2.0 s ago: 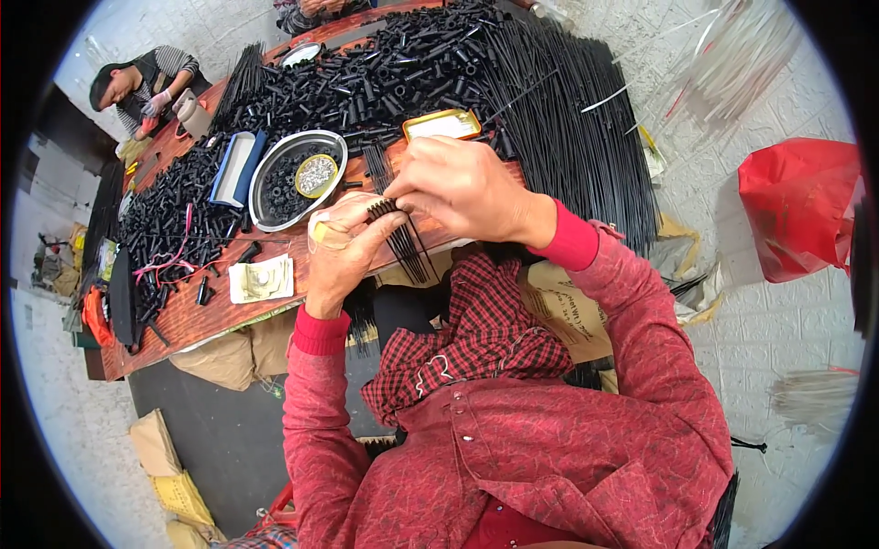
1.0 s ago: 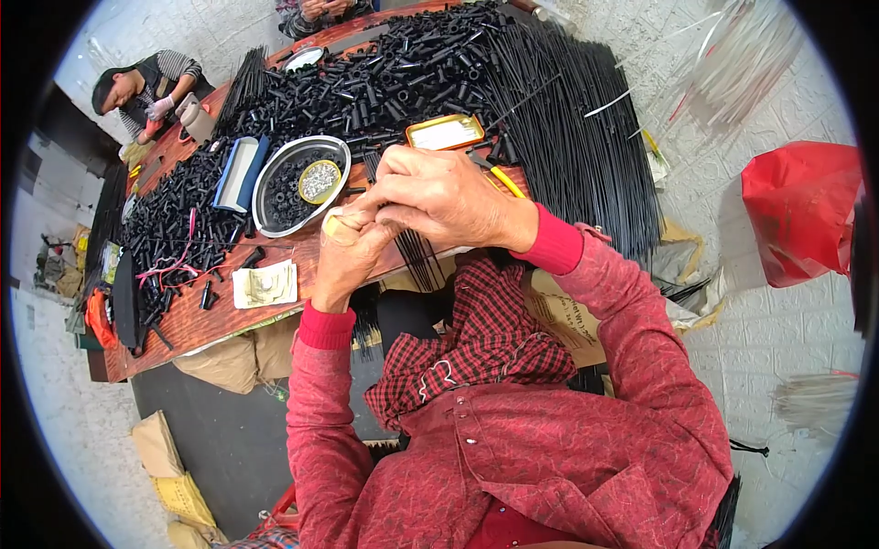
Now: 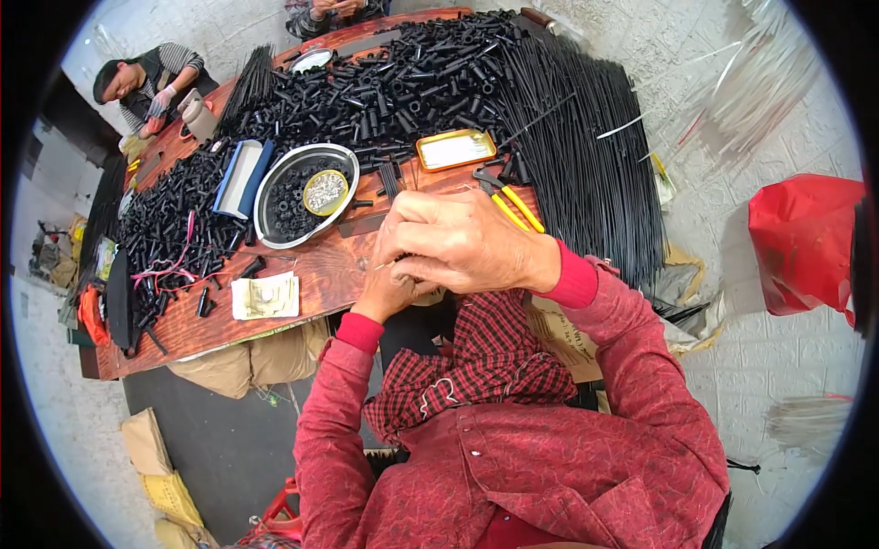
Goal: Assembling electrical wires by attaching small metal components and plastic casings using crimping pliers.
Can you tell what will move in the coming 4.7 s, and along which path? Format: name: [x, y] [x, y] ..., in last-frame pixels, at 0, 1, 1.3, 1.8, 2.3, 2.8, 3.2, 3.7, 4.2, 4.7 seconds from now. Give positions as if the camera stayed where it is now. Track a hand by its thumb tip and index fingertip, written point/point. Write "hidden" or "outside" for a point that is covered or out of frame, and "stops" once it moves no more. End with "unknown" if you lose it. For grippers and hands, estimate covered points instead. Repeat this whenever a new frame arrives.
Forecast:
bundle of black metal ribs: [396, 192] [411, 225] [411, 221] stops
thin silver wire: hidden [442, 280] [443, 278] [418, 265] [427, 268] [429, 268] [435, 275] [437, 282] stops
right hand: [405, 273]/[402, 253] [395, 166]/[394, 161] [401, 114]/[407, 118] [417, 198]/[410, 192] [450, 155]/[452, 152] [448, 149]/[448, 146] [419, 158]/[413, 160] stops

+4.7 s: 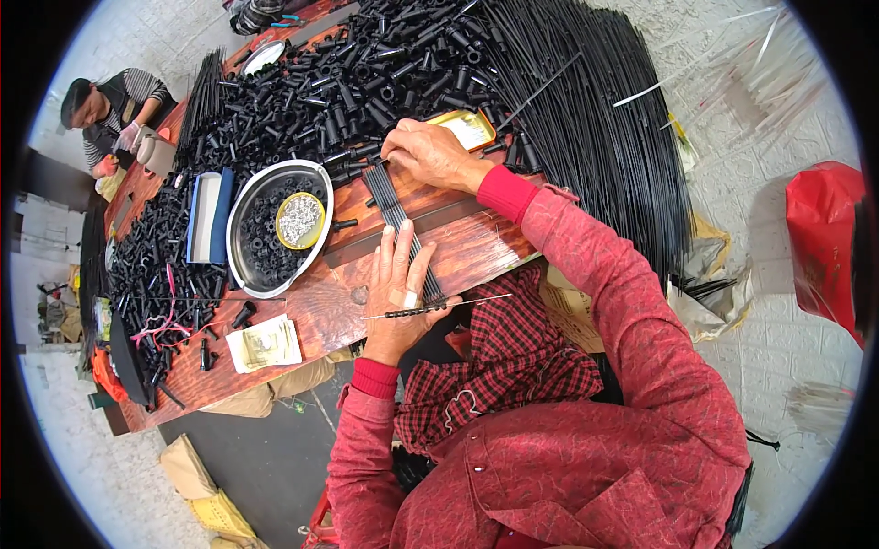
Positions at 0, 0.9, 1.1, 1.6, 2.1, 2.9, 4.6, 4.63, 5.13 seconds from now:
bundle of black metal ribs: [402, 231] [403, 234] [405, 236] [407, 238] [412, 242] [411, 243] [423, 274] [423, 273] [428, 282]
thin silver wire: [439, 307] [442, 312] [444, 311] [448, 320] [456, 333] [449, 324] [426, 327] [426, 326] [429, 339]
left hand: [453, 300]/[432, 244] [459, 301]/[433, 242] [459, 300]/[434, 241] [456, 298]/[436, 241] [459, 298]/[436, 241] [457, 298]/[434, 240] [459, 319]/[451, 283] [460, 323]/[451, 284] [463, 327]/[455, 286]
right hand: [394, 155]/[390, 153] [389, 159]/[386, 156] [390, 159]/[387, 156] [391, 159]/[387, 159] [391, 157]/[383, 159] [400, 153]/[381, 145] [441, 365]/[437, 347] [442, 363]/[439, 345] [451, 372]/[437, 351]

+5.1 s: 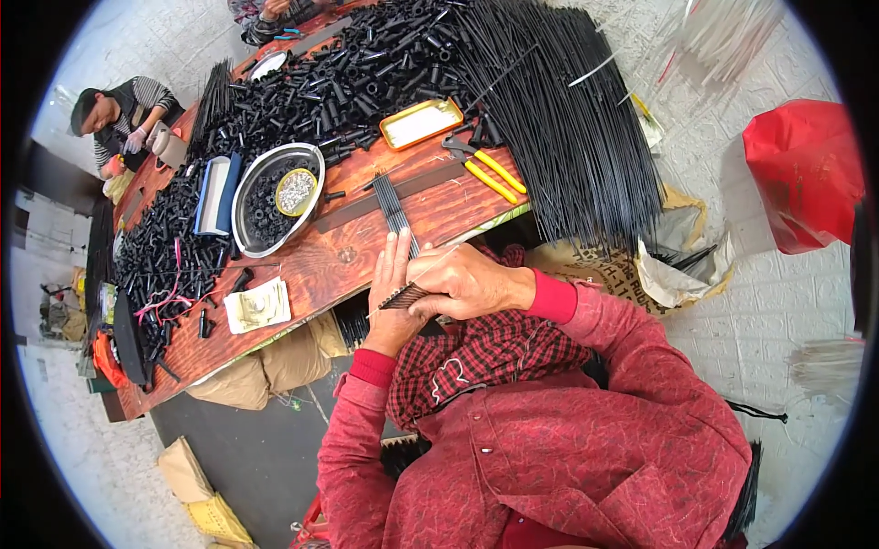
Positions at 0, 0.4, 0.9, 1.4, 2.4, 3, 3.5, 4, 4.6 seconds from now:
bundle of black metal ribs: [404, 237] [404, 247] [414, 270] [417, 271] hidden [416, 261] stops
thin silver wire: [405, 291] [417, 297] [487, 334] [489, 339] hidden [456, 353] [455, 366] stops
right hand: [422, 314]/[409, 294] [419, 323]/[407, 306] [454, 319]/[422, 322] [453, 287]/[420, 281] [448, 203]/[437, 196] [420, 150]/[414, 148] [411, 131]/[411, 130] [408, 123]/[408, 121] [405, 126]/[405, 124]

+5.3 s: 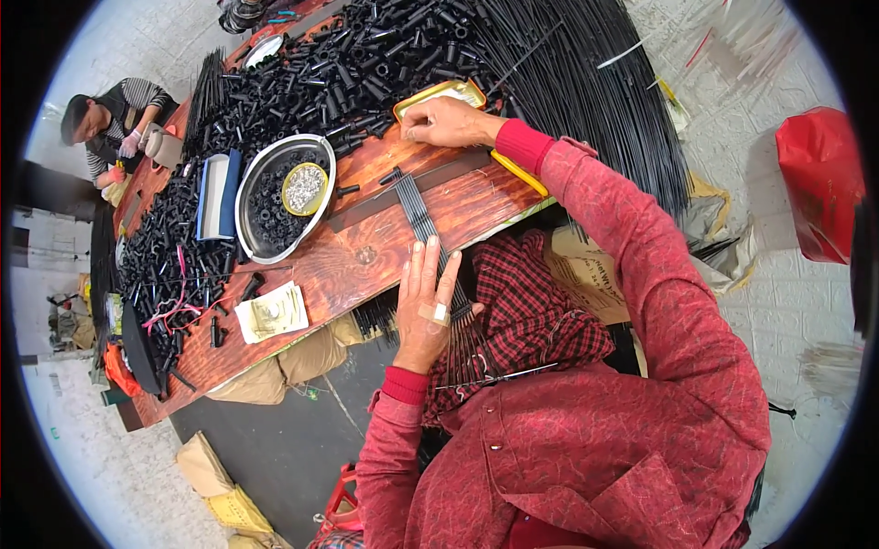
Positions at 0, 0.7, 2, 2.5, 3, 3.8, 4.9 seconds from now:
thin silver wire: [496, 377] hidden hidden [516, 399] [518, 398] [517, 395] hidden
right hand: [409, 136]/[408, 133] [412, 160]/[413, 162] [408, 165]/[407, 165] stops

